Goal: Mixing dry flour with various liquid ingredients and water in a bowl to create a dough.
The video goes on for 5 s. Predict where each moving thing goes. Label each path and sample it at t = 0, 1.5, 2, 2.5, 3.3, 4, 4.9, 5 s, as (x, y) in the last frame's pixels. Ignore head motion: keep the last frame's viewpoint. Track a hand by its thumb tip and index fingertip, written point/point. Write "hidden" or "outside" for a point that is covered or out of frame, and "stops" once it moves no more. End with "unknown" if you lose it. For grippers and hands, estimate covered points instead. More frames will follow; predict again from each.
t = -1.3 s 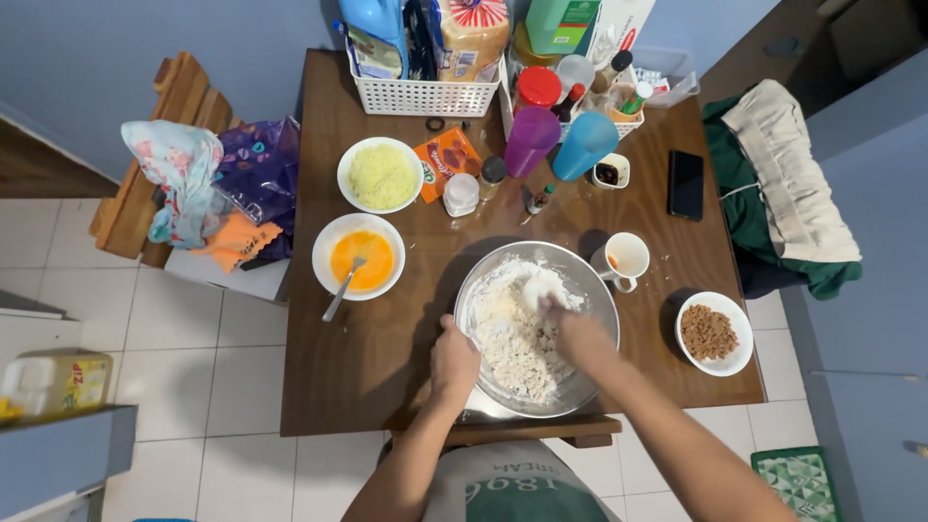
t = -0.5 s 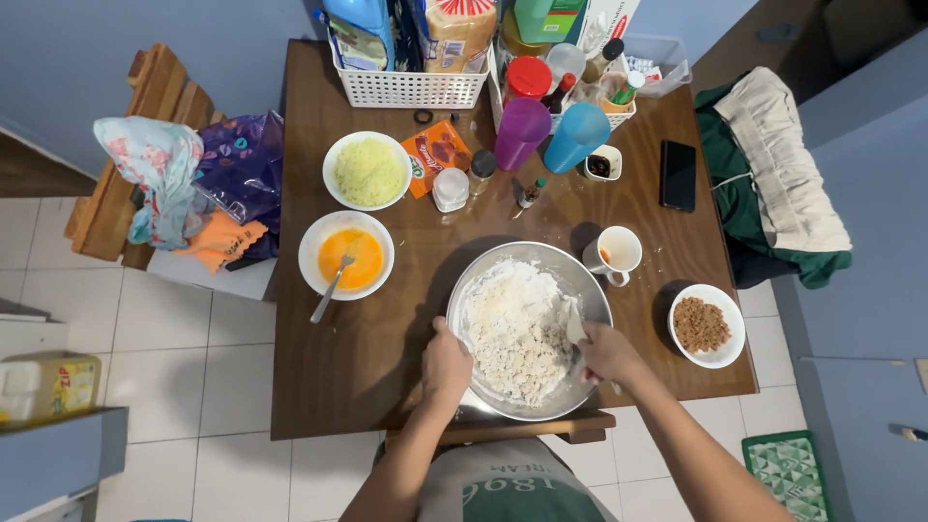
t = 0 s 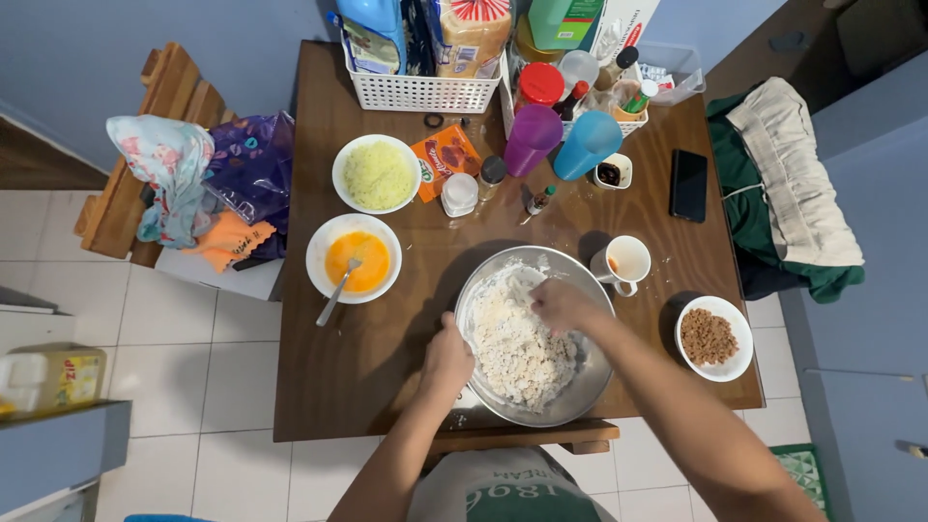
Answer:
large steel mixing bowl: (536, 335) (528, 327) (509, 313) (564, 334) (661, 309) stops
white plastic rice paddle: (534, 294) (557, 341) (516, 324) (549, 331) (654, 319) stops
left hand: (466, 354)/(445, 315) (462, 355)/(445, 346) (444, 345)/(427, 334) (482, 341)/(450, 316) (662, 441)/(662, 433) outside outside outside
right hand: (533, 305)/(531, 308) (558, 375)/(562, 373) (528, 347)/(531, 334) (560, 363)/(563, 345) (790, 507)/(768, 501) outside outside outside

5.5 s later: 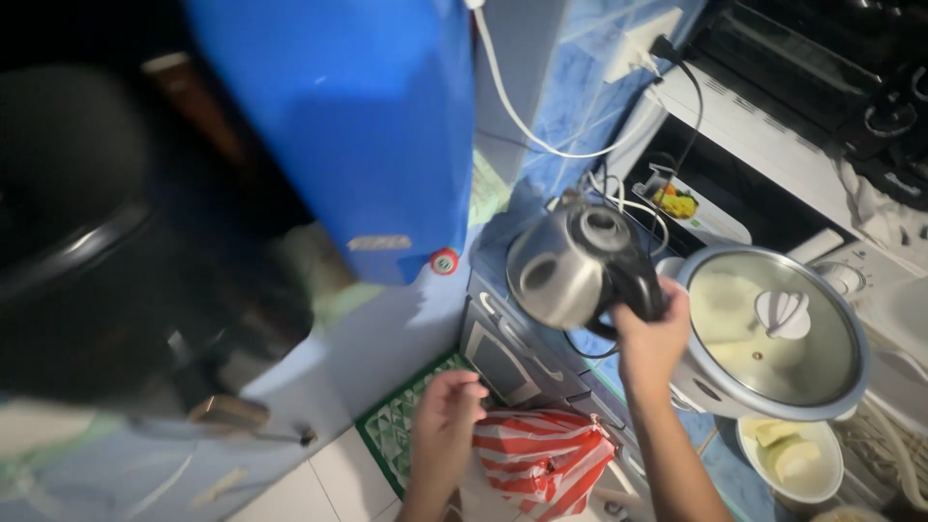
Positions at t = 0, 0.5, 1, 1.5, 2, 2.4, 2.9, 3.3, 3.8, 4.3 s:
steel electric kettle with black handle: (580, 264) (437, 455) outside outside outside outside outside outside outside hidden
left hand: (475, 390)/(474, 379) outside/(279, 516) outside outside unknown
right hand: (619, 303)/(653, 280) (544, 465)/(565, 417) outside outside outside outside outside outside unknown

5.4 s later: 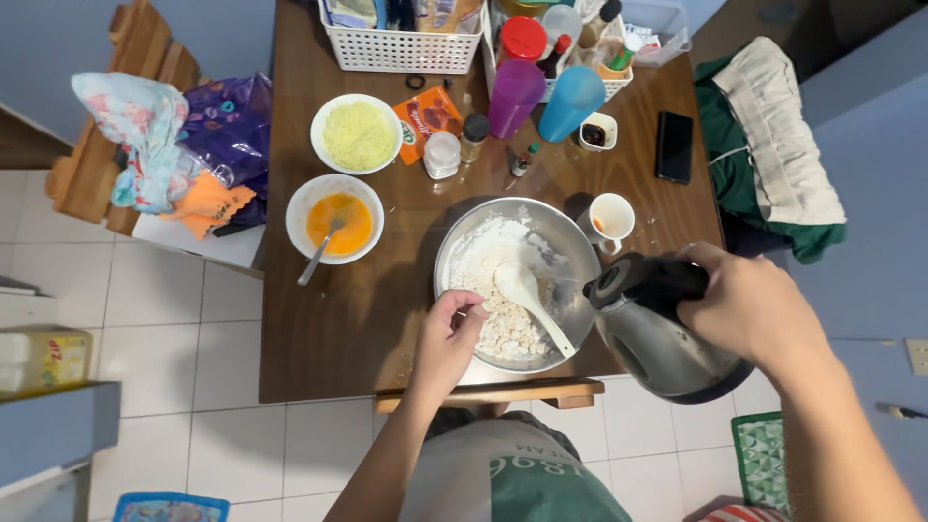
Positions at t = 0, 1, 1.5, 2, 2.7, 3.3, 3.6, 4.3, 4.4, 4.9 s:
large steel mixing bowl: (518, 284) (518, 284) (518, 284) (495, 287) (493, 287) (482, 298) (483, 310) (481, 297) stops
white plastic rice paddle: (528, 299) (528, 299) (528, 299) (521, 294) (502, 265) (520, 321) (496, 287) (502, 309) (517, 305) (466, 314)
steel electric kettle with black handle: (664, 326) (637, 320) (627, 312) stops
left hand: (484, 311)/(484, 304) (500, 331)/(501, 325) (444, 314)/(409, 298) (437, 336)/(422, 308) (419, 305)/(401, 280) (406, 283)/(391, 263) (406, 307)/(403, 278) (402, 281)/(399, 255) (400, 299)/(386, 266) (398, 297)/(399, 283)
right hand: (692, 308)/(680, 262) (669, 362)/(692, 350) (640, 375)/(668, 356) (553, 328)/(554, 318) (514, 271)/(523, 269) (550, 338)/(552, 337) (513, 297)/(506, 291) (532, 323)/(514, 294) (546, 310)/(548, 312) (519, 354)/(485, 312)

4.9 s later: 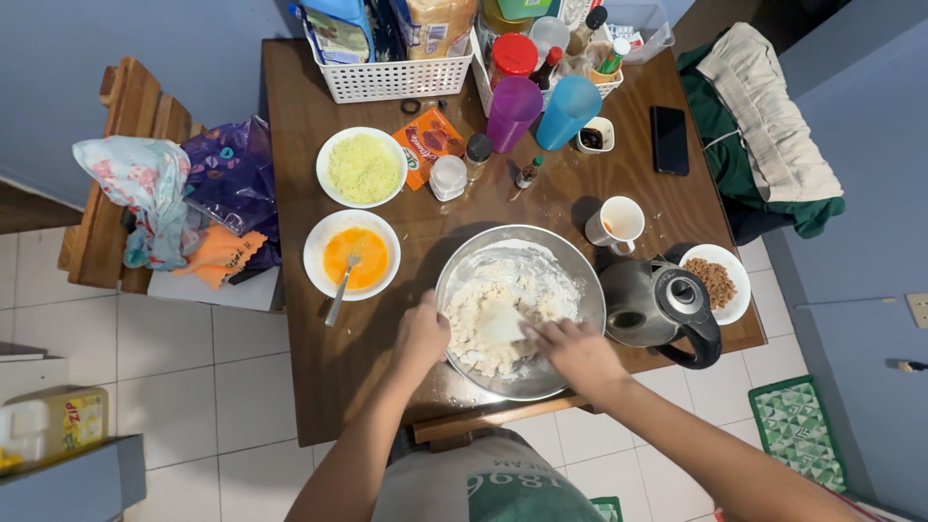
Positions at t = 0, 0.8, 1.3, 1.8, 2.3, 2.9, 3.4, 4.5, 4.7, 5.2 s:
white plastic rice paddle: (508, 323) (562, 313) (570, 294) (490, 310) (543, 315) (524, 317) (506, 307) (521, 334) (555, 301) (511, 308)
left hand: (440, 316)/(437, 302) (455, 349)/(432, 321) (451, 322)/(426, 286) (446, 324)/(437, 292) (459, 350)/(453, 322) (448, 320)/(435, 298) (449, 327)/(437, 306) (451, 355)/(438, 337) (444, 350)/(431, 338) (442, 345)/(423, 317)
right hand: (566, 356)/(527, 320) (581, 334)/(583, 329) (596, 320)/(595, 323) (539, 334)/(515, 310) (559, 331)/(560, 331) (545, 331)/(557, 331) (524, 310)/(535, 320) (539, 342)/(543, 345) (593, 327)/(594, 324) (528, 325)/(523, 308)

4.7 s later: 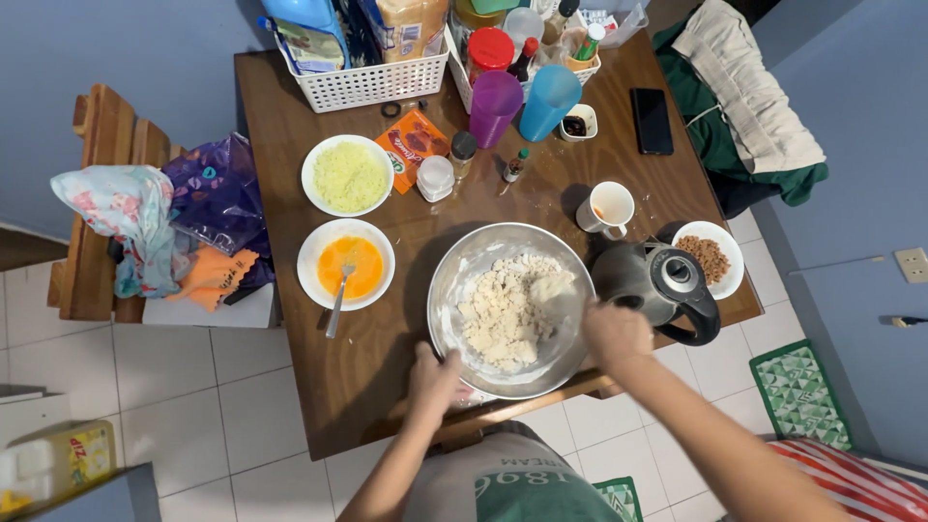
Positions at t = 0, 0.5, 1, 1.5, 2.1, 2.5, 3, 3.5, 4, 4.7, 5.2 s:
white plastic rice paddle: (560, 294) (517, 305) (524, 315) (518, 309) (517, 308) (523, 320) (513, 319) (506, 323) (499, 320) (513, 333) (512, 336)
left hand: (455, 354)/(440, 343) (452, 348)/(430, 323) (444, 341)/(434, 325) (444, 342)/(429, 327) (447, 339)/(432, 325) (451, 343)/(436, 331) (457, 355)/(442, 349) (443, 330)/(426, 313) (452, 337)/(443, 317) (451, 342)/(439, 326) (452, 348)/(441, 338)
right hand: (601, 317)/(601, 314) (535, 320)/(528, 304) (552, 330)/(561, 328) (534, 304)/(553, 312) (532, 303)/(552, 308) (539, 317)/(559, 322) (533, 315)/(547, 314) (522, 332)/(542, 329) (514, 319)/(523, 321) (534, 329)/(551, 338) (537, 340)/(542, 347)

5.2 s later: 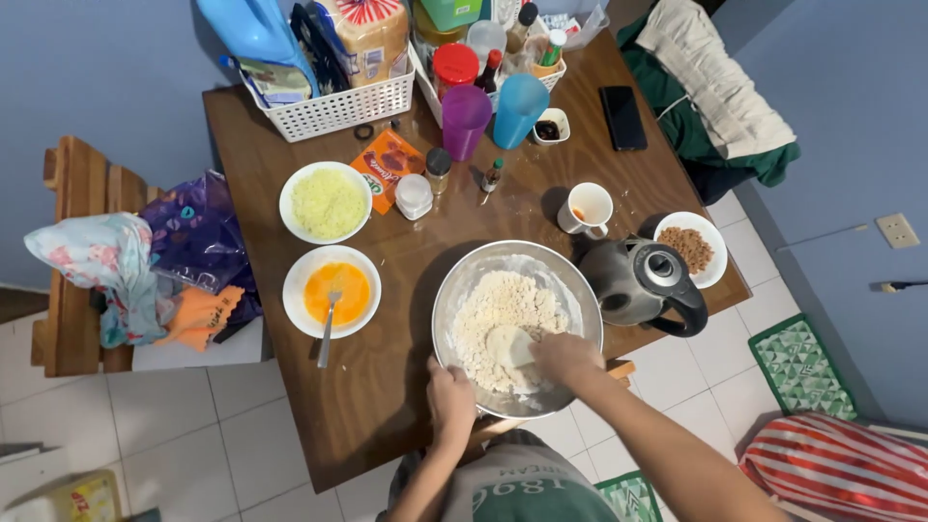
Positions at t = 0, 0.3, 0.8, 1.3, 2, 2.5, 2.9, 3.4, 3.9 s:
white plastic rice paddle: (513, 347) (531, 308) (542, 301) (565, 321) (543, 327) (518, 285) (482, 328) (541, 311) (526, 314)
left hand: (453, 366)/(442, 356) (458, 358)/(452, 350) (464, 372)/(467, 360) (456, 365)/(460, 358) (453, 365)/(447, 346) (454, 362)/(449, 336) (445, 344)/(443, 332) (445, 344)/(448, 337) (441, 338)/(431, 332)
right hand: (538, 349)/(544, 355) (549, 309)/(561, 325) (557, 307)/(573, 326) (597, 347)/(602, 354) (567, 352)/(560, 321) (537, 291)/(539, 293) (536, 368)/(500, 323) (560, 330)/(550, 301) (570, 336)/(560, 326)

